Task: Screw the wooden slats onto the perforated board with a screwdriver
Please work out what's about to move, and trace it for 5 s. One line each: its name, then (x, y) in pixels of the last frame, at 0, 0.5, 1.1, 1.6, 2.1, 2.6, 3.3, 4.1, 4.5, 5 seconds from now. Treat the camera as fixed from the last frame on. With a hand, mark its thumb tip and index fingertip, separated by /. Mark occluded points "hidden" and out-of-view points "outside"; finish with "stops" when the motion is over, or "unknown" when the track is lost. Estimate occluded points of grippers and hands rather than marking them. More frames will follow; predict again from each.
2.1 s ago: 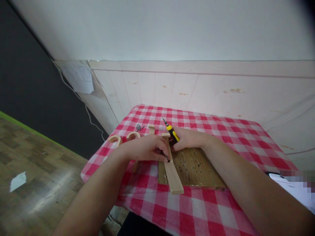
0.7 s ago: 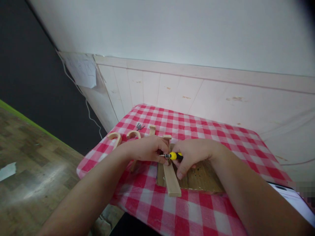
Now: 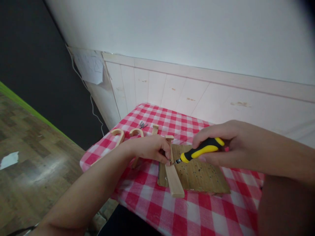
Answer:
yellow and black screwdriver: (199, 150) (190, 147) (183, 147) (177, 141) (175, 137) (176, 139) (177, 139) (180, 142) stops
left hand: (169, 166)/(169, 167) (169, 165)/(168, 167) (170, 164)/(169, 165) (171, 162)/(173, 160) (171, 162)/(172, 162) (173, 163)/(169, 159) (171, 162)/(173, 162) stops
right hand: (202, 157)/(192, 153) (193, 151)/(186, 150) (185, 141)/(185, 144) (170, 134)/(168, 133) (176, 129)/(167, 121) (174, 132)/(169, 124) (179, 133)/(164, 123) (172, 130)/(172, 130) (171, 130)/(181, 133) (173, 128)/(177, 132)

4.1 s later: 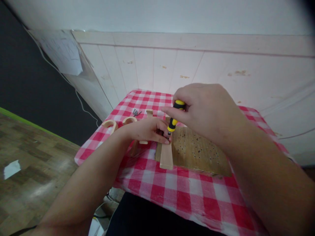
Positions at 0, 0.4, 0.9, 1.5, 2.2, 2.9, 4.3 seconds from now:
yellow and black screwdriver: (174, 121) (177, 121) (175, 123) (174, 119) (175, 125) (169, 126) (184, 116)
right hand: (163, 109)/(164, 109) (162, 108)/(175, 111) (164, 106)/(170, 111) (175, 112)/(158, 111) (172, 121)/(163, 123) (161, 109)/(169, 105) (186, 108)/(177, 105)

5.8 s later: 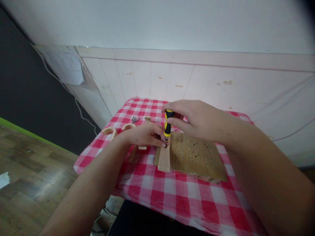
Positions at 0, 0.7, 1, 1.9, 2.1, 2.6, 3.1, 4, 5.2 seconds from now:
yellow and black screwdriver: (168, 126) (172, 131) (170, 128) (175, 131) (168, 132) (170, 126) (173, 129) (170, 130) (171, 132)
right hand: (166, 121)/(166, 122) (164, 117)/(173, 124) (165, 120)/(165, 122) (166, 118)/(176, 124) (162, 120)/(164, 126) (169, 123)/(161, 124) (173, 129)/(162, 128) (161, 125)/(160, 127) (162, 130)/(163, 130)

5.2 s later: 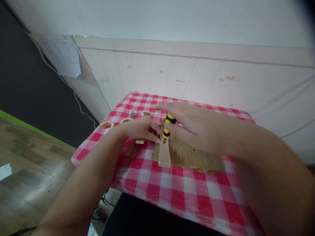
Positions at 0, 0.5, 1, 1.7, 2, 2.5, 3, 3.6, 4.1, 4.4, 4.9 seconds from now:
yellow and black screwdriver: (168, 127) (163, 126) (163, 129) (166, 127) (177, 120) (195, 96) (204, 126) (194, 128) (175, 139) (178, 141) (187, 142)
curved wooden slat with two holes: (140, 141) (140, 141) (140, 141) (140, 141) (140, 141) (140, 141) (140, 133) (152, 135) (176, 145) (174, 151) (182, 153)
left hand: (159, 143)/(163, 143) (160, 142)/(163, 140) (160, 141)/(164, 142) (160, 140)/(164, 142) (160, 140)/(165, 141) (147, 108)/(146, 110) (149, 118)/(148, 114) (147, 105)/(149, 105) (157, 114)/(160, 116) (166, 122)/(170, 105) (172, 131)/(175, 132)
right hand: (159, 124)/(160, 124) (158, 125)/(153, 131) (155, 124)/(156, 125) (156, 124)/(161, 128) (169, 99)/(187, 116) (209, 82)/(200, 89) (192, 103)/(204, 115) (180, 111)/(192, 120) (158, 114)/(158, 119) (166, 123)/(163, 124) (176, 131)/(177, 133)

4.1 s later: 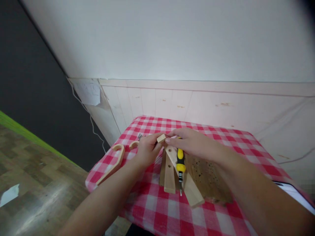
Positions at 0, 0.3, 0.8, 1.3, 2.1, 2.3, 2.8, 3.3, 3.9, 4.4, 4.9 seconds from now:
yellow and black screwdriver: (181, 164) (184, 166) (193, 166) (187, 163) (186, 160) (187, 160) (200, 156) (204, 140) (217, 132) (196, 138) (194, 137)
curved wooden slat with two holes: (181, 170) (180, 176) (188, 177) (188, 172) stops
left hand: (164, 140)/(166, 141) (172, 147)/(174, 132) (178, 155)/(180, 155) (174, 156)/(184, 156) (173, 152)/(185, 149) (174, 152)/(184, 150) (154, 136)/(158, 141) (145, 136)/(144, 138) (183, 154)/(183, 157) stops
right hand: (164, 141)/(164, 144) (171, 148)/(169, 149) (182, 155)/(183, 157) (181, 152)/(185, 155) (181, 151)/(186, 156) (180, 151)/(186, 156) (191, 149)/(196, 152) (200, 135)/(211, 140) (212, 135)/(211, 132) (194, 139)/(199, 139) (191, 138)/(196, 138)

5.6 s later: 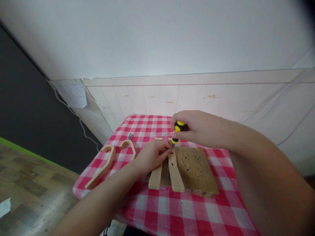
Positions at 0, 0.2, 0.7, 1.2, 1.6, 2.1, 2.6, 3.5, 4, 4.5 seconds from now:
yellow and black screwdriver: (177, 133) (177, 133) (175, 135) (175, 135) (170, 137) (167, 135) (171, 135) (170, 139) (174, 137) (175, 137)
left hand: (170, 150)/(172, 152) (170, 151)/(172, 153) (171, 151)/(173, 153) (172, 154)/(174, 156) (172, 151)/(174, 154) (172, 151)/(177, 152) (171, 154)/(169, 158) (171, 153)/(169, 158) (172, 153)/(171, 158) (172, 152)/(174, 155)
right hand: (174, 133)/(181, 134) (174, 133)/(181, 134) (171, 135)/(175, 135) (174, 132)/(181, 137) (171, 137)/(171, 143) (163, 130)/(155, 128) (172, 131)/(172, 135) (166, 132)/(165, 135) (164, 131)/(173, 134) (164, 131)/(174, 134)

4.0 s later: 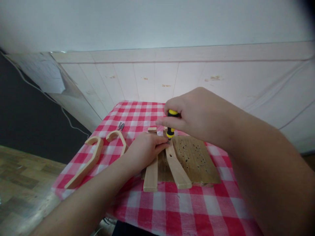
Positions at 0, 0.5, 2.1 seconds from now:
right hand: (159, 119)/(170, 123) (159, 120)/(171, 123) (165, 119)/(166, 128)

